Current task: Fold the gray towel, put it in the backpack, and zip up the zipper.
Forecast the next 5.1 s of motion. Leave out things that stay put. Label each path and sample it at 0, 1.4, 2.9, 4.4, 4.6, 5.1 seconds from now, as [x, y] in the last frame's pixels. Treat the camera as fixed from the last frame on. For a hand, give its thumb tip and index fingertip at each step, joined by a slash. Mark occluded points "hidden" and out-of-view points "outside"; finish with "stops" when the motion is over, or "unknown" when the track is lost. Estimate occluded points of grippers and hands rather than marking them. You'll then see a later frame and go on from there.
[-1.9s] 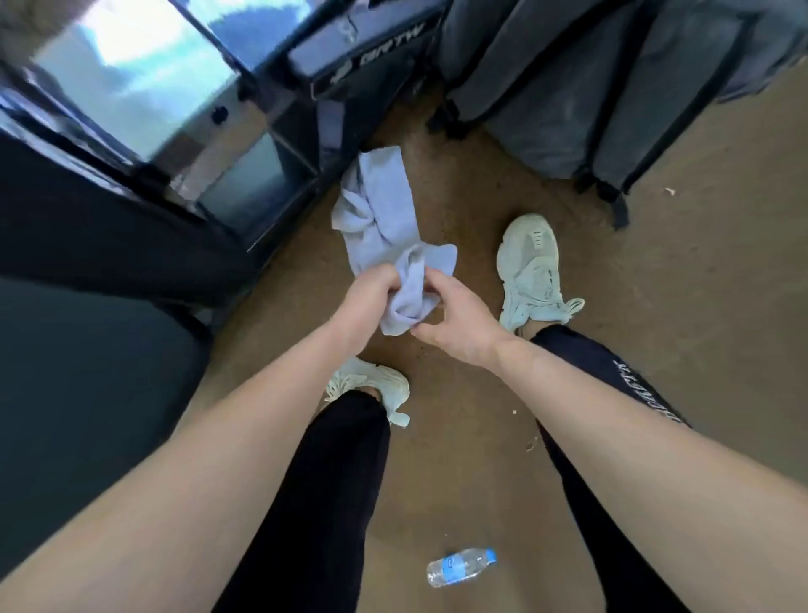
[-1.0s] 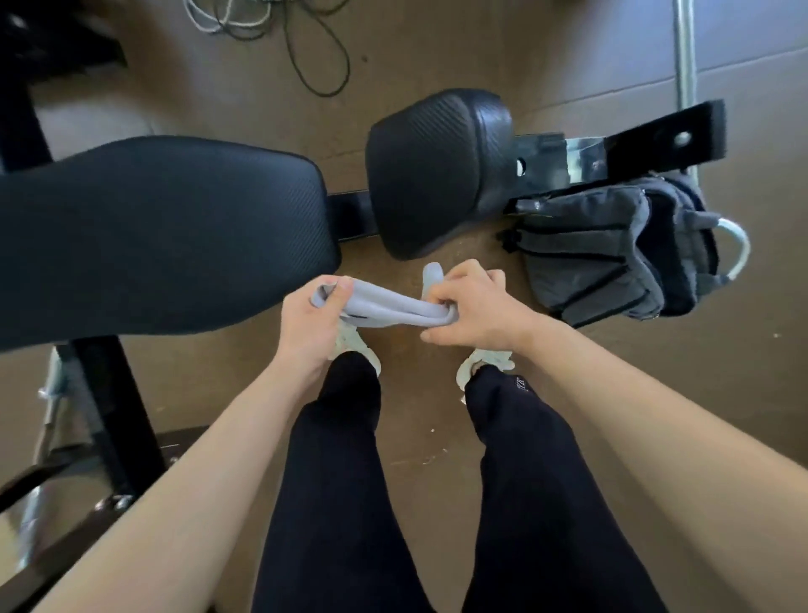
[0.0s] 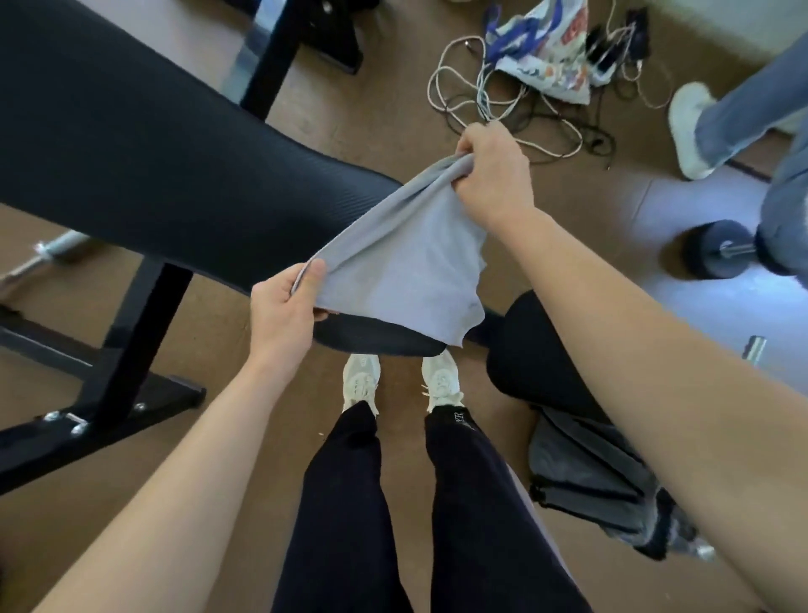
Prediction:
gray towel: [407, 259] [301, 232] [270, 230] [234, 210] [216, 205] [208, 201]
left hand: [315, 258]/[332, 279] [235, 247]/[217, 215] [318, 343]/[312, 343] [210, 296]/[210, 291] [147, 277]/[154, 272] [47, 228]/[55, 223]
right hand: [471, 173]/[461, 163] [337, 232]/[328, 195] [432, 261]/[441, 240] [340, 164]/[335, 131] [289, 135]/[286, 93] [233, 104]/[214, 27]

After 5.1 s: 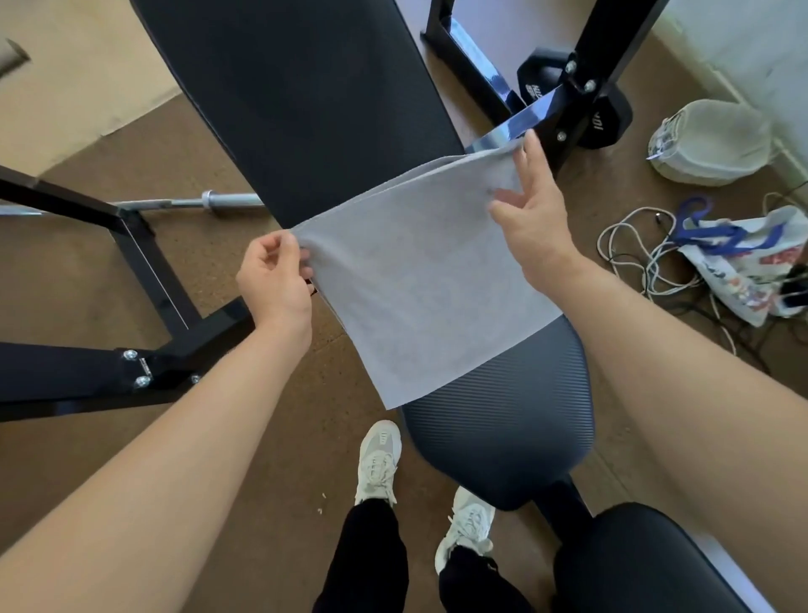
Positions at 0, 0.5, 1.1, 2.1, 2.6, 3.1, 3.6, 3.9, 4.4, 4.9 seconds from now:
gray towel: [423, 278] [418, 269] [456, 335] [457, 316] [455, 335] [500, 360] [503, 367] [502, 377] [507, 395] [497, 404]
left hand: [282, 235]/[288, 231] [396, 384]/[381, 376] [402, 446]/[396, 442] [365, 353]/[345, 347] [383, 329]/[370, 335] [477, 357]/[480, 347] [521, 428]/[512, 413] [475, 394]/[449, 360] [461, 391]/[477, 391] [475, 428]/[466, 411]
right hand: [500, 209]/[525, 142] [536, 311]/[562, 306] [595, 384]/[597, 374] [550, 296]/[579, 272] [521, 361]/[532, 358] [517, 391]/[511, 378] [537, 386]/[522, 389] [528, 397]/[532, 387] [529, 364]/[522, 375] [503, 412]/[516, 387]

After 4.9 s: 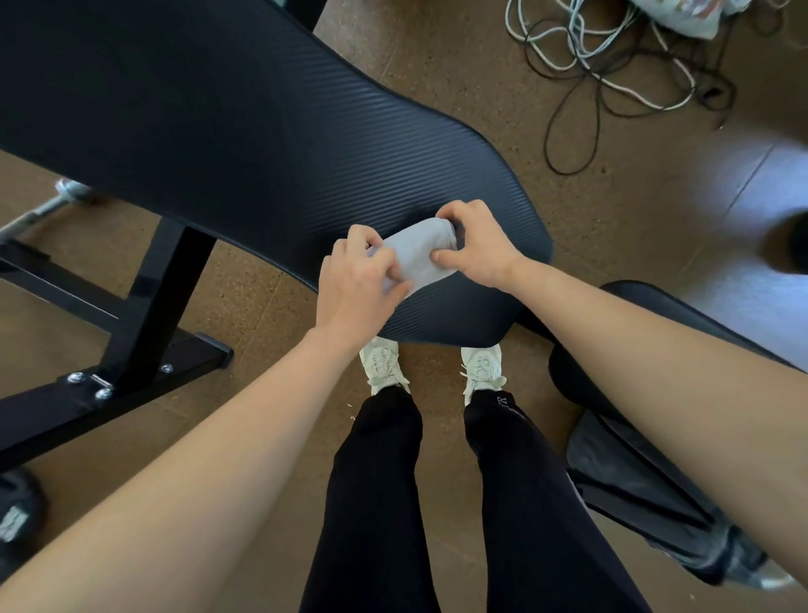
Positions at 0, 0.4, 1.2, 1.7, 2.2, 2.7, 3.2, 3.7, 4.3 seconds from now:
gray towel: [417, 253] [453, 328] [684, 562] outside [754, 550] [699, 526] [688, 512] [702, 550] hidden
gray backpack with metal handle: [656, 493] [656, 493] [656, 493] outside [742, 530] [737, 538] [712, 519] [725, 531] [703, 520]
left hand: [406, 287]/[387, 275] [443, 353]/[422, 333] [691, 583]/[653, 547] [760, 560]/[770, 542] [690, 514]/[697, 514] [675, 504]/[684, 506] [679, 510]/[688, 511] [713, 539]/[700, 534] [674, 514]/[677, 523]
right hand: [430, 259]/[435, 227] [478, 331]/[490, 313] [665, 589]/[655, 552] outside [735, 571]/[744, 556] [698, 560]/[708, 556] [697, 519]/[668, 502] [657, 555]/[670, 549] [655, 559]/[682, 561]

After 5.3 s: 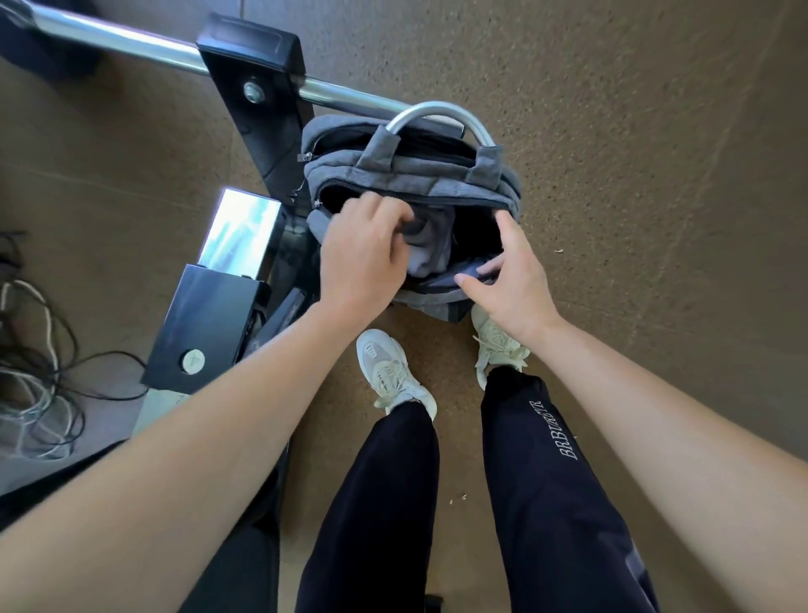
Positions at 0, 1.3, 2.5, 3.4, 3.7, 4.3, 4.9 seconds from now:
gray backpack with metal handle: [410, 215] [400, 209] [408, 187] [406, 188] [402, 189] [407, 186] [400, 189]
left hand: [392, 236]/[399, 217] [321, 229]/[321, 197] [327, 170]/[320, 199] [323, 220]/[322, 194] [318, 205]/[305, 198] [439, 210]/[437, 194] [408, 188]/[397, 191]
right hand: [456, 277]/[493, 210] [476, 181]/[483, 176] [402, 219]/[414, 229] [330, 177]/[355, 195] [408, 184]/[425, 210] [484, 209]/[479, 221] [515, 226]/[507, 244]

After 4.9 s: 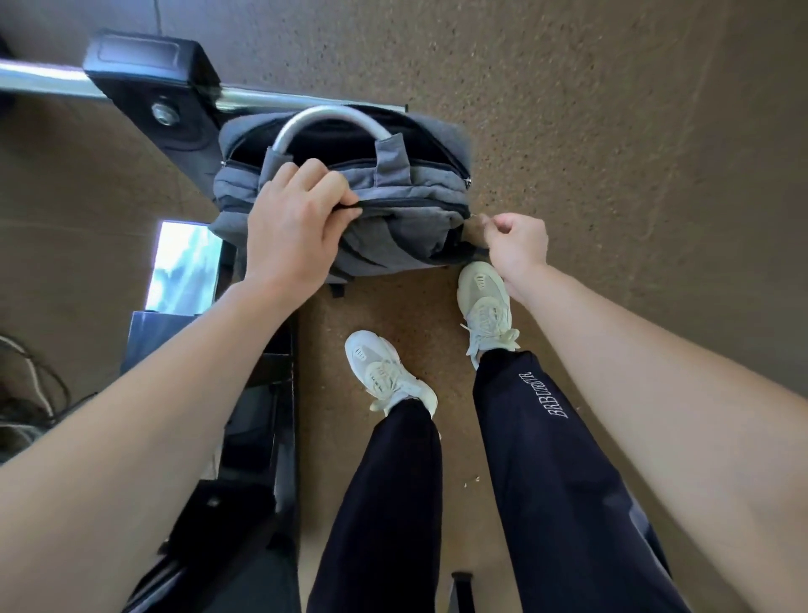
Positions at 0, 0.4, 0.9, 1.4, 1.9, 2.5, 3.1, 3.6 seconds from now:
gray backpack with metal handle: [347, 196] [350, 198] [349, 221] [347, 214] [357, 213] [369, 206] [381, 195] [381, 199]
left hand: [350, 199]/[339, 203] [348, 222]/[340, 223] [340, 257]/[341, 256] [246, 185]/[242, 185] [267, 178]/[265, 173] [289, 217]/[277, 147] [283, 187]/[279, 121] [279, 185]/[278, 122]
right hand: [483, 214]/[476, 234] [464, 213]/[462, 225] [354, 248]/[361, 169] [327, 263]/[350, 265] [254, 194]/[285, 179] [288, 152]/[300, 163] [515, 177]/[518, 194] [499, 207]/[500, 214]

